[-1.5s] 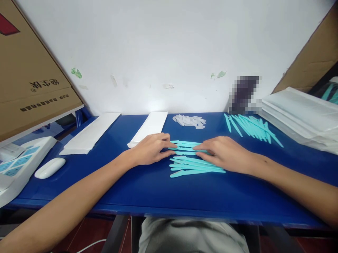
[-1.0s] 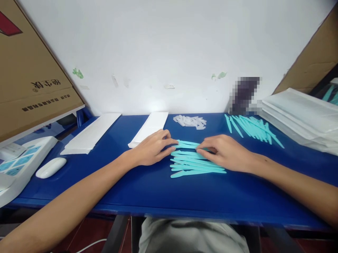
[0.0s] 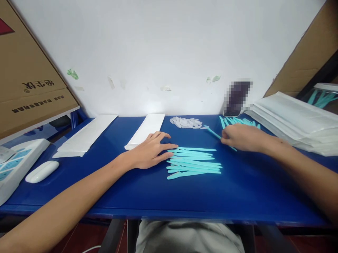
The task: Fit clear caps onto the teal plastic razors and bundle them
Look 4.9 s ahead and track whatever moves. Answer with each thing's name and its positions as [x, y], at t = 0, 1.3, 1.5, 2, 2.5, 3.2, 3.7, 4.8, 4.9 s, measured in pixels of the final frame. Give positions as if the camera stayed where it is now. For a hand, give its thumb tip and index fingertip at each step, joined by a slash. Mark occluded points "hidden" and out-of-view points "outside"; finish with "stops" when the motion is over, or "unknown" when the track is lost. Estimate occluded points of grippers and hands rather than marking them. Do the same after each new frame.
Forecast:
pair of teal plastic razors: [194, 150] [190, 149] [191, 148] [189, 146] [188, 147] [188, 145] stops
left hand: [173, 154]/[179, 147] [171, 154]/[175, 153] [172, 155]/[176, 153] [173, 157]/[178, 151] [173, 159]/[179, 152] [171, 159]/[180, 151] [171, 164]/[181, 161] [176, 169]/[181, 158] [176, 170]/[181, 159]
right hand: [222, 140]/[229, 144] [196, 147]/[193, 148] [197, 147]/[196, 148] [193, 146]/[193, 147] [192, 147]/[193, 150] [193, 155]/[193, 157] [191, 162]/[193, 162] stops

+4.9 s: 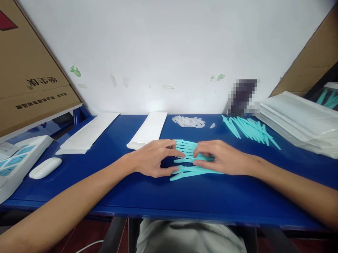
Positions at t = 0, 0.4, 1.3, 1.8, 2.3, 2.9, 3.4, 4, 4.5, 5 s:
pair of teal plastic razors: [190, 143] [190, 143] [195, 141] [198, 142] [206, 138] [213, 122] [211, 125] [210, 124] [203, 129] [209, 123]
clear razor cap: hidden hidden hidden hidden [176, 130] [165, 127] [166, 131] [174, 129] [199, 141] [184, 127]
left hand: [179, 170]/[184, 158] [180, 165]/[187, 146] [174, 122]/[178, 118] [168, 127]/[172, 128] [176, 131]/[177, 132] [166, 126]/[170, 128] [165, 130]/[166, 132] [177, 128]/[177, 125] [201, 151]/[204, 152] [186, 131]/[183, 128]
right hand: [195, 162]/[197, 160] [197, 167]/[198, 162] [201, 141]/[200, 142] [204, 142]/[200, 143] [213, 137]/[215, 138] [214, 126]/[212, 124] [211, 128]/[214, 131] [205, 129]/[210, 133] [202, 142]/[206, 148] [206, 128]/[198, 126]

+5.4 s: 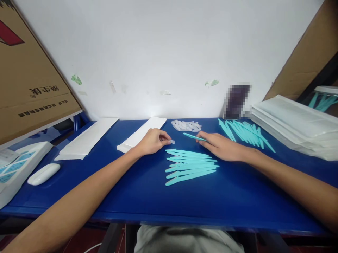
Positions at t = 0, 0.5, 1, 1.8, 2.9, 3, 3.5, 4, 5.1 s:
pair of teal plastic razors: [199, 138] [193, 143] [193, 141] [191, 144] [193, 141] [191, 142] stops
clear razor cap: [172, 142] [175, 143] [176, 143] [176, 143] [181, 141] [179, 143] [178, 146] stops
left hand: [172, 143]/[172, 142] [176, 145]/[177, 142] [175, 146]/[177, 143] [175, 146]/[176, 143] [174, 137]/[172, 138] [170, 136]/[169, 137] [168, 136]/[166, 138] [168, 137]/[168, 137] [170, 133]/[173, 129]
right hand: [198, 141]/[197, 143] [194, 143]/[193, 145] [195, 140]/[191, 142] [193, 142]/[188, 141] [192, 143]/[190, 142] [191, 144]/[189, 142] [192, 151]/[195, 152] [194, 154]/[196, 158] [201, 153]/[204, 157]

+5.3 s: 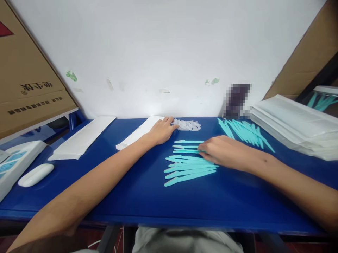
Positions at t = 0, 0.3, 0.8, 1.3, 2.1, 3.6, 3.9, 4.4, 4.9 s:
pair of teal plastic razors: [193, 151] [196, 148] [195, 137] [200, 124] [193, 140] [192, 147] stops
clear razor cap: hidden [172, 132] [166, 143] [165, 138] [165, 141] [170, 146] [170, 148] [171, 148] [175, 149]
left hand: [172, 129]/[177, 127] [169, 133]/[172, 134] [165, 144]/[168, 143] [165, 136]/[168, 138] [162, 139]/[167, 141] [168, 149]/[171, 148] [170, 152]/[169, 147] [170, 151]/[169, 149] [177, 152]/[174, 152]
right hand: [204, 152]/[208, 157] [205, 150]/[206, 153] [201, 138]/[199, 139] [204, 130]/[202, 130] [200, 140]/[197, 142] [199, 147]/[190, 146] [200, 147]/[190, 147] [200, 147]/[190, 147] [194, 150]/[187, 149]

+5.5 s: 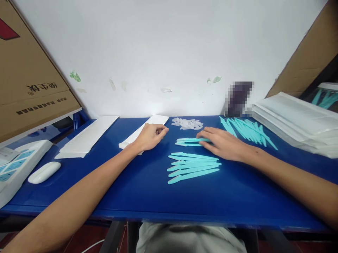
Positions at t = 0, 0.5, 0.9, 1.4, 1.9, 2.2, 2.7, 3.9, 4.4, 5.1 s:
pair of teal plastic razors: [192, 156] [192, 156] [193, 155] [198, 153] [198, 154] [199, 153] [203, 139] [206, 122] [199, 130] [197, 132]
clear razor cap: hidden hidden hidden hidden hidden hidden [177, 128] [160, 149] [161, 149] [170, 150]
left hand: [169, 129]/[168, 135] [168, 133]/[166, 138] [168, 134]/[166, 138] [168, 136]/[168, 139] [167, 136]/[167, 138] [173, 129]/[176, 125] [174, 129]/[175, 132] [164, 137]/[167, 139] [162, 148]/[164, 150] [166, 147]/[167, 147]
right hand: [201, 141]/[198, 139] [195, 160]/[195, 157] [199, 157]/[197, 160] [205, 155]/[204, 155] [205, 155]/[206, 158] [211, 154]/[210, 157] [209, 144]/[211, 147] [208, 125]/[200, 123] [202, 133]/[196, 132] [202, 136]/[195, 133]

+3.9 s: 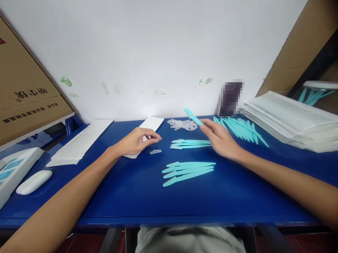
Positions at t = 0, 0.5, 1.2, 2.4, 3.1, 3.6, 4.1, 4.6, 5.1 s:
pair of teal plastic razors: [200, 123] [193, 131] [191, 134] [191, 148] [189, 151] stops
clear razor cap: [155, 152] [156, 151] [165, 152] [171, 153] [169, 152] [170, 152] [171, 152] [175, 152] [177, 157]
left hand: [159, 140]/[162, 141] [157, 151]/[159, 152] [161, 149]/[162, 149] [171, 157]/[171, 154] [169, 149]/[175, 142] [170, 158]/[169, 153] [166, 155]/[173, 144] [176, 156]/[172, 156] [165, 142]/[153, 150]
right hand: [201, 126]/[194, 124] [196, 134]/[190, 133] [195, 137]/[189, 135] [197, 148]/[188, 147] [197, 150]/[186, 149] [197, 149]/[187, 149] [197, 150]/[187, 150] [192, 152]/[182, 150] [193, 151]/[189, 146]

